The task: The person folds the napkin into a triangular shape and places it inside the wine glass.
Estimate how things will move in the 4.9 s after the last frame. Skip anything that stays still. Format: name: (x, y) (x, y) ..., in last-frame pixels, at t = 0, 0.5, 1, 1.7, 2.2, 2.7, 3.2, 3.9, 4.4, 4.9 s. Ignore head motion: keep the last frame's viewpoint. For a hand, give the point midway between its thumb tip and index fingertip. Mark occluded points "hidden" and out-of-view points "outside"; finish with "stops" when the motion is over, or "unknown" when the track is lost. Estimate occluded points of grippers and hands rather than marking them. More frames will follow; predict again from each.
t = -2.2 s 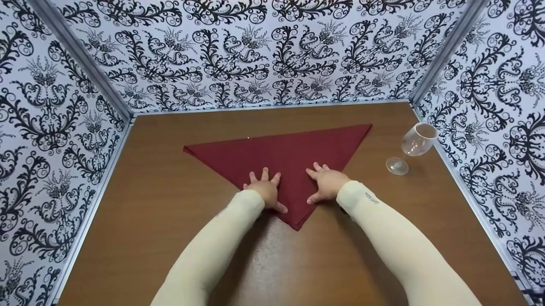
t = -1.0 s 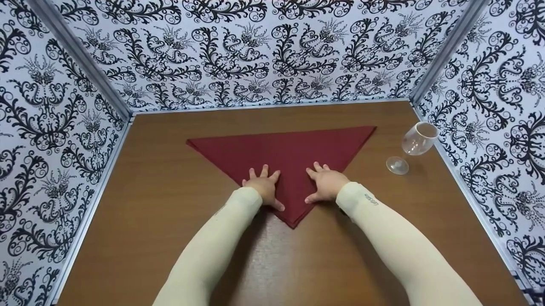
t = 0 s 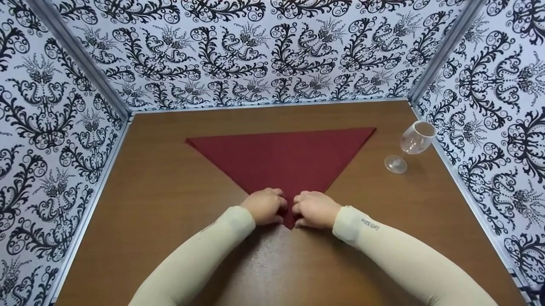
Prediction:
left hand: (285, 220) (287, 220) (287, 216) (284, 215) (284, 219) (282, 211) (282, 206) (282, 209) (282, 210) (281, 206)
right hand: (297, 225) (296, 219) (297, 215) (298, 213) (297, 219) (299, 213) (298, 206) stops

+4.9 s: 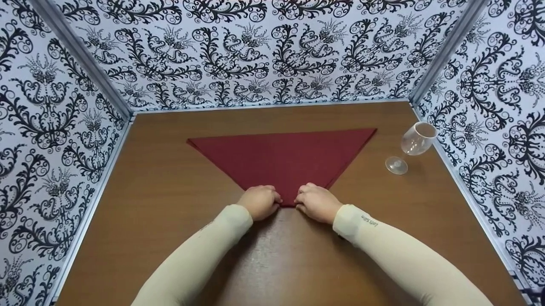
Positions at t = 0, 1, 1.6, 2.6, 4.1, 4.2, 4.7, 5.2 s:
left hand: (281, 206) (277, 200) (274, 205) (271, 196) (282, 197) (281, 197) (278, 193) (282, 191)
right hand: (298, 209) (301, 200) (303, 203) (305, 196) (297, 198) (297, 198) (298, 194) (296, 191)

